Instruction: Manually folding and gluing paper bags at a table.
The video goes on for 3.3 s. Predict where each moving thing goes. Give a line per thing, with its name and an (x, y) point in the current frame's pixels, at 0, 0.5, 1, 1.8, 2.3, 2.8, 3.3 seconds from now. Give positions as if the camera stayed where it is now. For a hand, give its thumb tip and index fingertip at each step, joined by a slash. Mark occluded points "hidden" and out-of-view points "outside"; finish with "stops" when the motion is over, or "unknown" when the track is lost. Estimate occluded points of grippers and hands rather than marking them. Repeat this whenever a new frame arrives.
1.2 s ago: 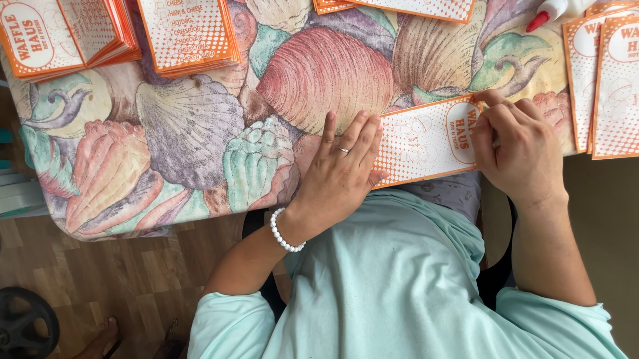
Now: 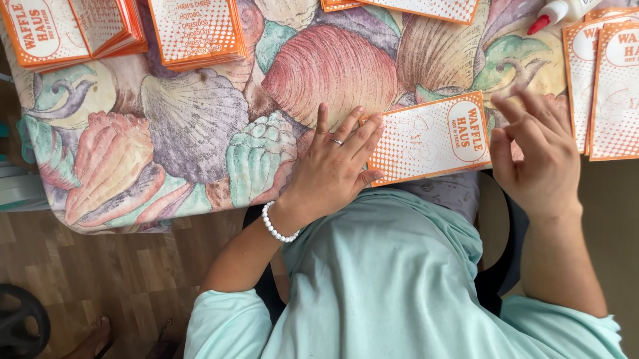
orange and white Waffle Haus paper bag: (429, 140) (467, 153) (632, 87) hidden hidden hidden hidden
stack of orange and white Waffle Haus paper bags: (606, 87) (606, 87) (606, 87) outside outside outside (454, 8)
left hand: (387, 175)/(383, 125) (433, 202)/(425, 169) (451, 164)/(449, 175) (611, 105)/(624, 81) (593, 97)/(606, 72) (592, 90)/(581, 85) outside
right hand: (506, 126)/(505, 125) (489, 171)/(478, 175) outside outside (614, 119)/outside (608, 118)/(637, 103) (610, 36)/(601, 10)

